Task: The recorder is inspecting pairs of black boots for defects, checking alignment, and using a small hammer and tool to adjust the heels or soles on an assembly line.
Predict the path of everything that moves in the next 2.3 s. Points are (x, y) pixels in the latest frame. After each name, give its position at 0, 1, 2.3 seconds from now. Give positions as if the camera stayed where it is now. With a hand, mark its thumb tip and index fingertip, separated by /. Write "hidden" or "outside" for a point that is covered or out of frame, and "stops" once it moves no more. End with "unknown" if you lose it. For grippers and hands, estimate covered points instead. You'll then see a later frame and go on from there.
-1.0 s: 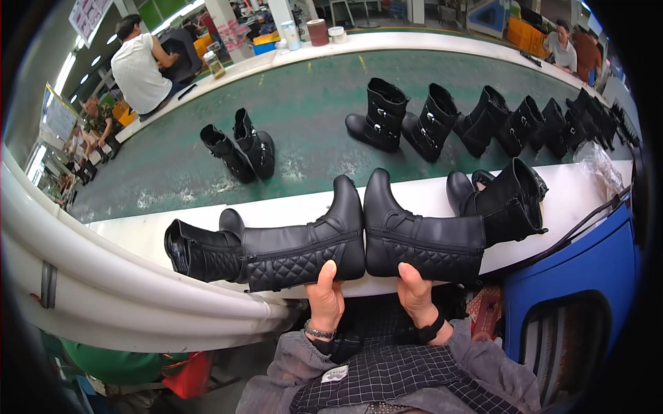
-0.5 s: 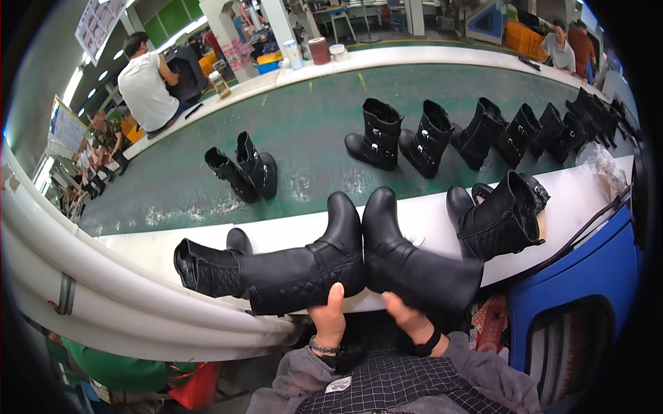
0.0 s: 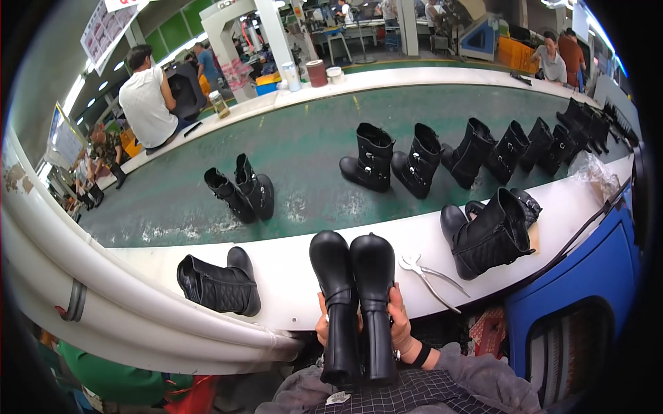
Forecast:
black quilted boot: (337, 300) (324, 195) (332, 232)
black quilted boot: (375, 302) (357, 194) (364, 227)
left hand: (356, 314)/(332, 292) (330, 193)/(318, 211) (382, 269)/(326, 242)
right hand: (370, 315)/(388, 307) (335, 177)/(362, 198) (351, 255)/(366, 222)

